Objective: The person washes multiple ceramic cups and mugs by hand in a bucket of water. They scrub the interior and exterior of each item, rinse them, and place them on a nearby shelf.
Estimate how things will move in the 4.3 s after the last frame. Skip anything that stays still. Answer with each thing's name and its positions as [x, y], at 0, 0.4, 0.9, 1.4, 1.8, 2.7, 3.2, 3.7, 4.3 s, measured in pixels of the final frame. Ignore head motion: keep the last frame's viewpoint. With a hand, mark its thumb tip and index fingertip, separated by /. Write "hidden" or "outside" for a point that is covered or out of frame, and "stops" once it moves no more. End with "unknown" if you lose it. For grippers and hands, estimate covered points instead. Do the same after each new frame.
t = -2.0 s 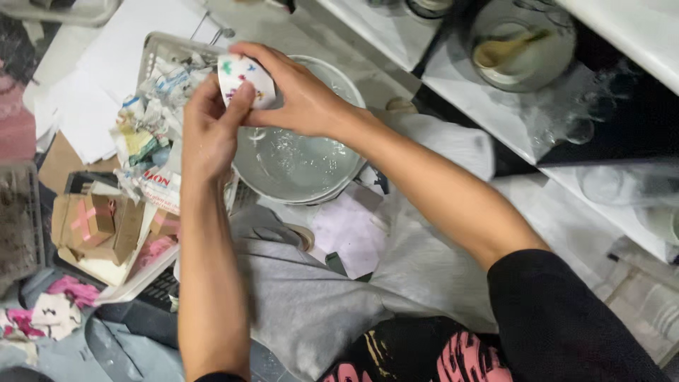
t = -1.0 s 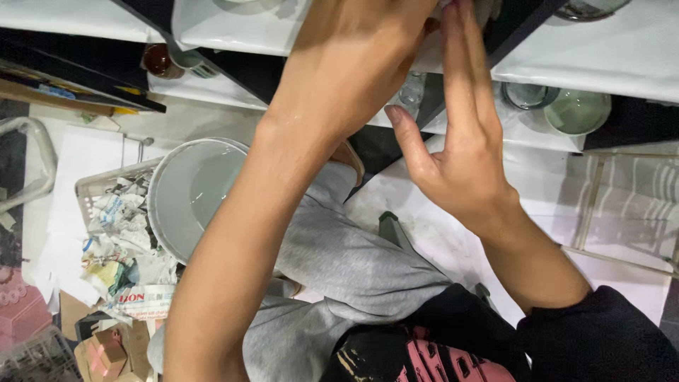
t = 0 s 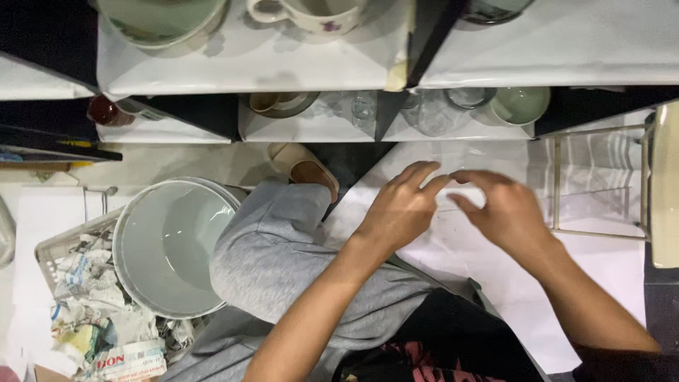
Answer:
clear ribbed drinking glass: hidden hidden hidden hidden [608, 149] [94, 199] [251, 209] [275, 211] [270, 210]
clear ribbed drinking glass: hidden hidden hidden hidden hidden [156, 124] [262, 175] [270, 176] [273, 184]
left hand: [426, 200]/[445, 178] [534, 87]/[552, 37] unknown
right hand: [455, 201]/[458, 177] [607, 49]/[617, 40] unknown

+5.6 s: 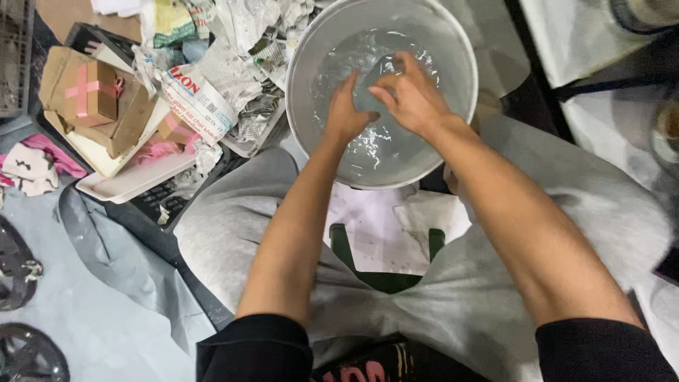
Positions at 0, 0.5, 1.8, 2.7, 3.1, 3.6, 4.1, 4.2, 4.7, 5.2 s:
clear ribbed drinking glass: [380, 83] [380, 106] [377, 107] [370, 115] [373, 116] [364, 115] [365, 122] [367, 120] [403, 96] [394, 94]
left hand: [379, 118]/[356, 68] [397, 129]/[367, 94] [394, 125]/[396, 119] [370, 74]/[379, 85] [362, 62]/[383, 74] [345, 65]/[352, 62] [367, 70]/[351, 64] [372, 75]/[352, 75] [358, 94]/[385, 103] [366, 112]/[392, 104]
right hand: [375, 95]/[377, 90] [367, 112]/[371, 102] [374, 59]/[373, 60] [371, 106]/[378, 103] [400, 96]/[359, 120] [350, 145]/[381, 92] [361, 152]/[359, 140] [370, 156]/[378, 127] [399, 131]/[401, 68] [419, 86]/[415, 81]

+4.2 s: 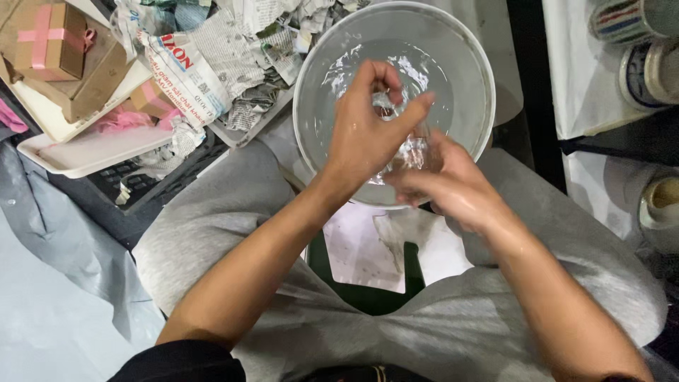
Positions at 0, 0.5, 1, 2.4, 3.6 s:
clear ribbed drinking glass: [403, 140] [466, 130] [452, 124] [450, 116] [445, 111]
left hand: [427, 96]/[399, 89] [431, 123]/[443, 133] [434, 144]/[453, 137] [425, 103]/[411, 120] [418, 123]/[415, 108]
right hand: [398, 178]/[405, 146] [444, 162]/[465, 98] [476, 121]/[464, 110] [451, 136]/[460, 90] [442, 131]/[442, 83]

